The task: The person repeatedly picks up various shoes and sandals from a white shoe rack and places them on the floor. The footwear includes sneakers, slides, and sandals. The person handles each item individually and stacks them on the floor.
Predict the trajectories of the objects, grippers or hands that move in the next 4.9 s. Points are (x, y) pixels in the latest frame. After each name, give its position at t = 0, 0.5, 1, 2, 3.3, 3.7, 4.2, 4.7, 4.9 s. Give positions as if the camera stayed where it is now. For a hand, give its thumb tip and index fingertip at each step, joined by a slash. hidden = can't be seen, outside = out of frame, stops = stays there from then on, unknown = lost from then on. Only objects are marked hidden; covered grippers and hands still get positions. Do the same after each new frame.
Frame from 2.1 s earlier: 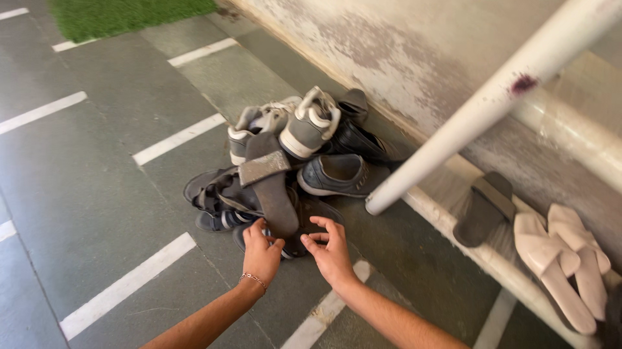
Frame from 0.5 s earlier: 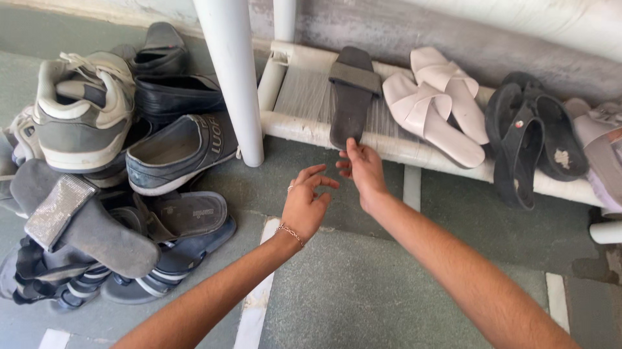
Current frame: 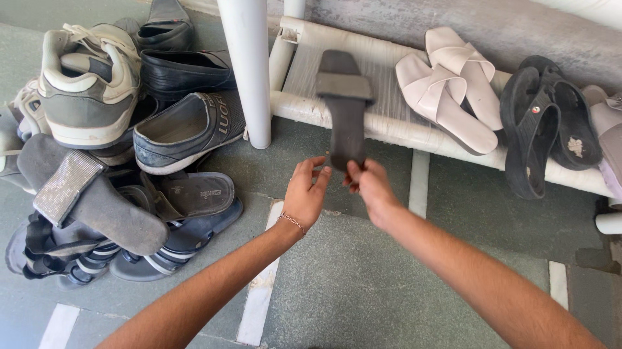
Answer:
grey slide with glitter strap: (344, 107) (300, 170) (241, 201) (198, 200) (209, 199) stops
pale pink cross-strap slide: (443, 104) (443, 104) (443, 104) (443, 104) (443, 104) (443, 104) (430, 111) (432, 142) (421, 165)
left hand: (326, 170)/(322, 162) (305, 222)/(298, 215) (253, 260)/(242, 246) (201, 260)/(194, 252) (370, 253)/(365, 230) (381, 241)/(381, 222) (428, 183)/(421, 163) (410, 196)/(402, 185) (394, 215)/(389, 209)
right hand: (351, 163)/(345, 170) (312, 231)/(308, 232) (260, 268)/(261, 265) (213, 267)/(221, 250) (416, 178)/(425, 161) (450, 154)/(498, 132) (425, 162)/(454, 151) (429, 195)/(428, 194) (409, 224)/(407, 216)

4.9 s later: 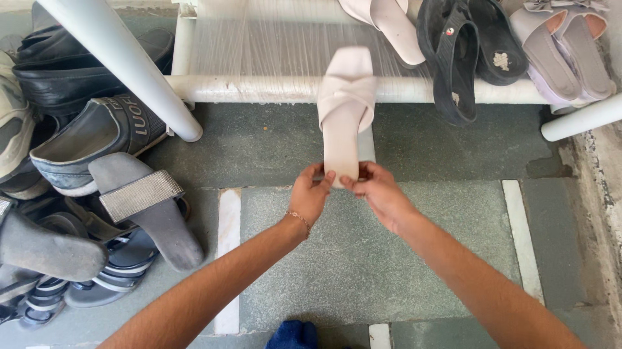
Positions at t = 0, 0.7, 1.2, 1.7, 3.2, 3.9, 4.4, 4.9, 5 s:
pale pink cross-strap slide: (345, 116) (274, 171) (109, 154) (53, 117) (82, 104) stops
black flip-flop: (448, 56) (448, 56) (448, 56) (448, 56) (448, 56) (440, 54) (435, 61) (428, 74) (422, 82)
left hand: (332, 174)/(329, 169) (289, 222)/(283, 218) (150, 217)/(147, 216) (28, 175)/(14, 152) (336, 140)/(338, 117) (332, 161)/(341, 148) (317, 166)/(326, 152) (354, 168)/(363, 157) (356, 170)/(364, 159)
right hand: (342, 179)/(345, 172) (298, 232)/(301, 216) (172, 222)/(175, 201) (58, 150)/(70, 143) (360, 134)/(352, 119) (422, 106)/(462, 93) (411, 105)/(452, 94) (421, 123)/(417, 124) (415, 139)/(414, 134)

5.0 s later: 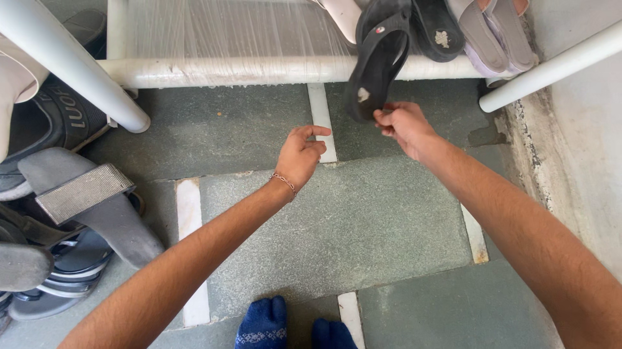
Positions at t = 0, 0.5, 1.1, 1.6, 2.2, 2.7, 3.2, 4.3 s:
black flip-flop: (379, 56) (355, 91) (226, 128) (25, 187) outside outside outside outside
left hand: (321, 147)/(328, 136) (319, 154)/(315, 136) (226, 206)/(211, 187) (108, 269)/(77, 254) (82, 282)/(50, 270) (101, 278)/(71, 266) (114, 257)/(80, 244) (101, 257)/(67, 238)
right hand: (376, 113)/(375, 110) (345, 150)/(343, 144) (253, 195)/(254, 176) (134, 238)/(122, 214) (109, 252)/(77, 217) (124, 253)/(87, 220) (121, 256)/(56, 224) (127, 258)/(58, 233)

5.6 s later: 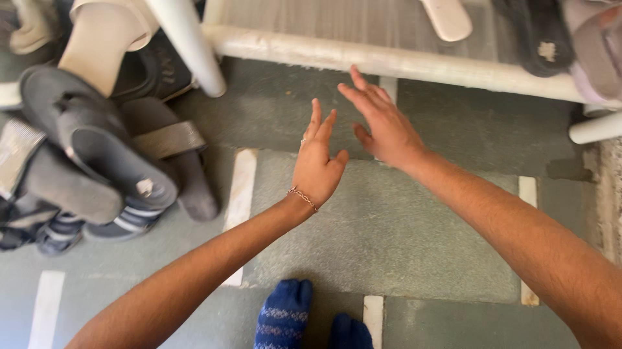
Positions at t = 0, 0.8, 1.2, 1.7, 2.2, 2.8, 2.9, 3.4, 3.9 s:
pale pink cross-strap slide: (445, 15) outside (411, 1) (396, 43) (316, 110) (107, 149) (53, 148) outside outside
left hand: (342, 155)/(333, 111) (351, 133)/(351, 99) (357, 133)/(355, 97) (376, 129)/(371, 88) (328, 185)/(320, 146) (195, 232)/(176, 189) (160, 229)/(139, 188) (35, 202)/(16, 172) (70, 190)/(37, 170)
right hand: (356, 128)/(341, 87) (434, 26)/outside (396, 62)/(427, 42) (390, 87)/(384, 90) (334, 163)/(339, 146) (204, 189)/(193, 166) (171, 189)/(159, 163) (55, 174)/(22, 150) (78, 191)/(17, 176)

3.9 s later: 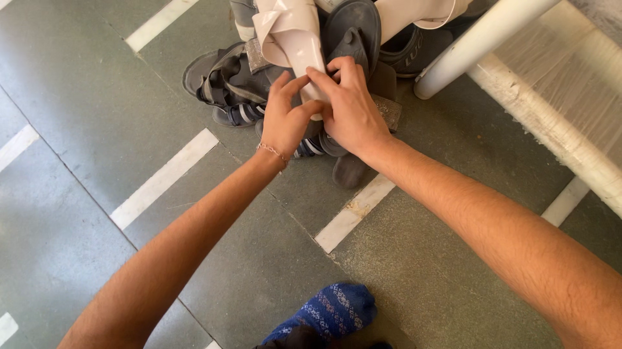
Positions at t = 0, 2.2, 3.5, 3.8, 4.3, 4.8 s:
pale pink cross-strap slide: (294, 44) hidden (272, 60) stops
left hand: (317, 102)/(307, 71) outside outside outside outside (270, 7)/outside
right hand: (330, 108)/(311, 70) outside (379, 65)/(389, 58) (369, 26)/(376, 25) outside (352, 14)/outside

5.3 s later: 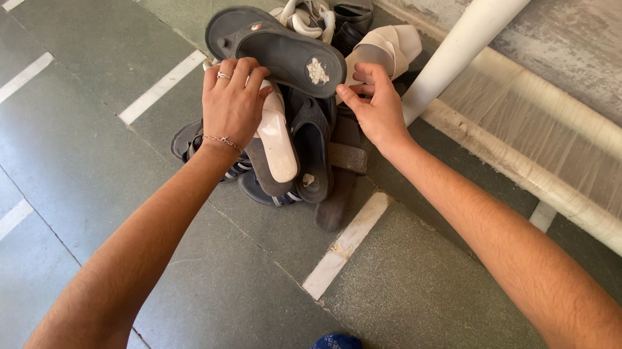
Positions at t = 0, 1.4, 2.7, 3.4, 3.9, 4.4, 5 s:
mauve slide with bow: outside outside outside outside outside (496, 233) (362, 175)
left hand: (269, 88)/(266, 71) outside outside outside (589, 283)/outside (425, 233)/(438, 224) (328, 184)/(333, 178)
right hand: (341, 89)/(357, 68) outside outside outside outside (494, 277)/(485, 256) (352, 234)/(349, 229)

